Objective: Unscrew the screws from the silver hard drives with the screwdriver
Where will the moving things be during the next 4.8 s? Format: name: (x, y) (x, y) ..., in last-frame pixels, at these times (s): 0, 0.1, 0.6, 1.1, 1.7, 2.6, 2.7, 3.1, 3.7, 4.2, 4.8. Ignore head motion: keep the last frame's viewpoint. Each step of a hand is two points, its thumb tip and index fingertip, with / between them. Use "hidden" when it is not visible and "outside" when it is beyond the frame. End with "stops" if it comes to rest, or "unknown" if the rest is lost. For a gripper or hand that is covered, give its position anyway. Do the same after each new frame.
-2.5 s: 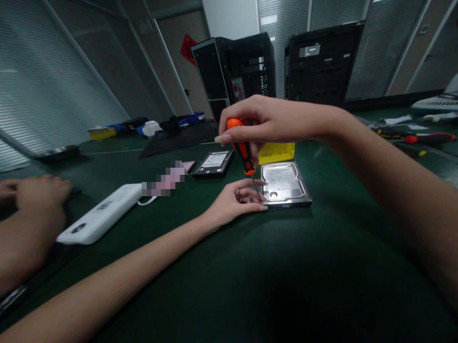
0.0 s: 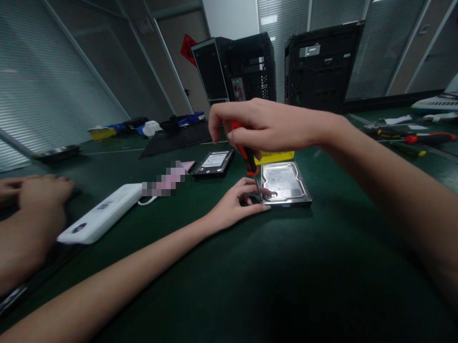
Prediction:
left hand: (268, 208)/(272, 195) (269, 207)/(272, 195) (267, 208)/(263, 200) (268, 207)/(265, 203) stops
right hand: (227, 142)/(218, 145) (224, 148)/(211, 144) (225, 141)/(225, 149) (229, 146)/(225, 149) (228, 147)/(225, 150) (229, 146)/(227, 149) stops

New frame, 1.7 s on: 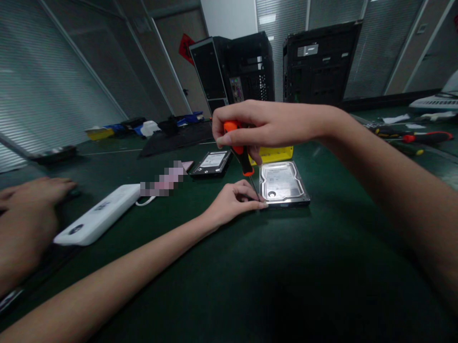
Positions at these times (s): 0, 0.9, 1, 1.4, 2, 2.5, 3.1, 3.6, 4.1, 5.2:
orange and black screwdriver: (244, 161) (245, 161) (245, 160) (245, 160) (245, 160) (246, 161) (246, 160) (246, 160) (248, 159) (260, 158)
right hand: (226, 146)/(223, 149) (227, 145)/(226, 148) (228, 144)/(226, 147) (228, 144)/(226, 147) (227, 144)/(225, 147) (227, 144)/(227, 146) (226, 144)/(226, 146) (227, 145)/(227, 145) (233, 140)/(229, 139) (238, 145)/(253, 146)

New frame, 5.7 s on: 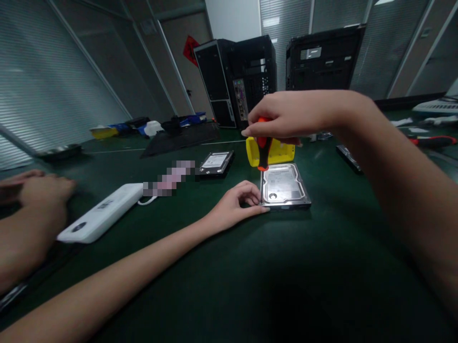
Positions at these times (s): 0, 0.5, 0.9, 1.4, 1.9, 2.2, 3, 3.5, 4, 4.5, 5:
orange and black screwdriver: (263, 158) (271, 138) (309, 145) (314, 157) (310, 163) (309, 163) (307, 164) (307, 164) (307, 160) (306, 160) (305, 163)
left hand: (267, 210)/(264, 204) (250, 215)/(264, 181) (249, 172)/(253, 165) (256, 164)/(254, 155) (257, 163)/(251, 158) (257, 162)/(254, 155) (253, 165)/(254, 159) (252, 162)/(251, 163) (251, 173)/(252, 173) (251, 178)/(254, 176) (251, 178)/(258, 173)
right hand: (249, 136)/(261, 142) (256, 109)/(281, 123) (319, 128)/(316, 139) (330, 143)/(324, 153) (324, 144)/(319, 156) (324, 144)/(318, 156) (321, 147)/(316, 159) (321, 146)/(316, 158) (322, 142)/(316, 154) (319, 143)/(315, 156) (318, 146)/(313, 155)

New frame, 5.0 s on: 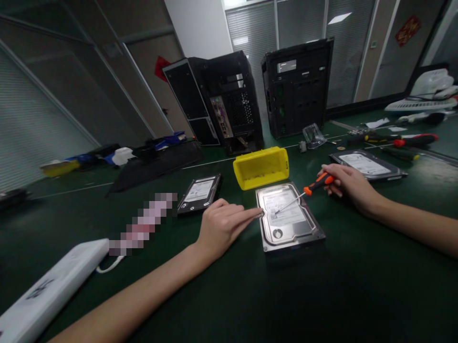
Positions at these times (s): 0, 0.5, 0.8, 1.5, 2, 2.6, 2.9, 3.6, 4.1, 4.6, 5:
left hand: (253, 218)/(260, 210) (254, 220)/(257, 216) (252, 220)/(259, 214) (253, 221)/(256, 215) (253, 219)/(257, 212) (253, 220)/(258, 215) (251, 221)/(258, 215) (252, 223)/(259, 216) (250, 227)/(257, 211) (255, 241)/(258, 212) (253, 240)/(259, 213)

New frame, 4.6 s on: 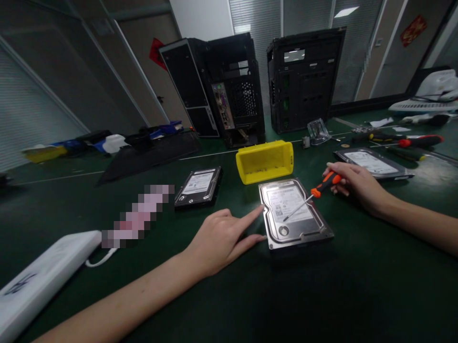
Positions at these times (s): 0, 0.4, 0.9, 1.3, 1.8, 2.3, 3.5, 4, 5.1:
left hand: (261, 238)/(265, 207) (260, 236)/(265, 208) (258, 236)/(267, 208) (258, 233)/(267, 209) (257, 232)/(267, 208) stops

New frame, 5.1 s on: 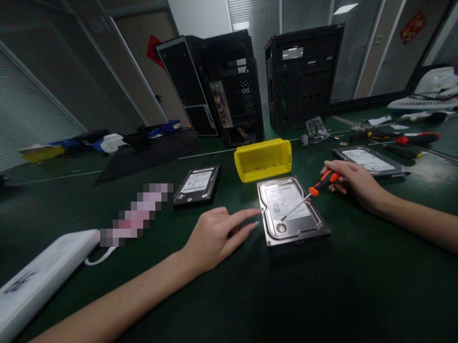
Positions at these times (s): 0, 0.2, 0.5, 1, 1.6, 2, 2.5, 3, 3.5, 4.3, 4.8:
orange and black screwdriver: (318, 189) (318, 189) (317, 188) (318, 188) (317, 189) (317, 188) (316, 188) (311, 142) (270, 150) (265, 158) (263, 157)
right hand: (329, 164)/(322, 175) (329, 164)/(322, 175) (329, 163)/(323, 175) (329, 163)/(323, 176) (329, 165)/(323, 176) (329, 165)/(323, 176) (329, 164)/(321, 174) (336, 111)/(322, 123) (270, 130)/(263, 131) (269, 141)/(262, 139) (268, 138)/(260, 138)

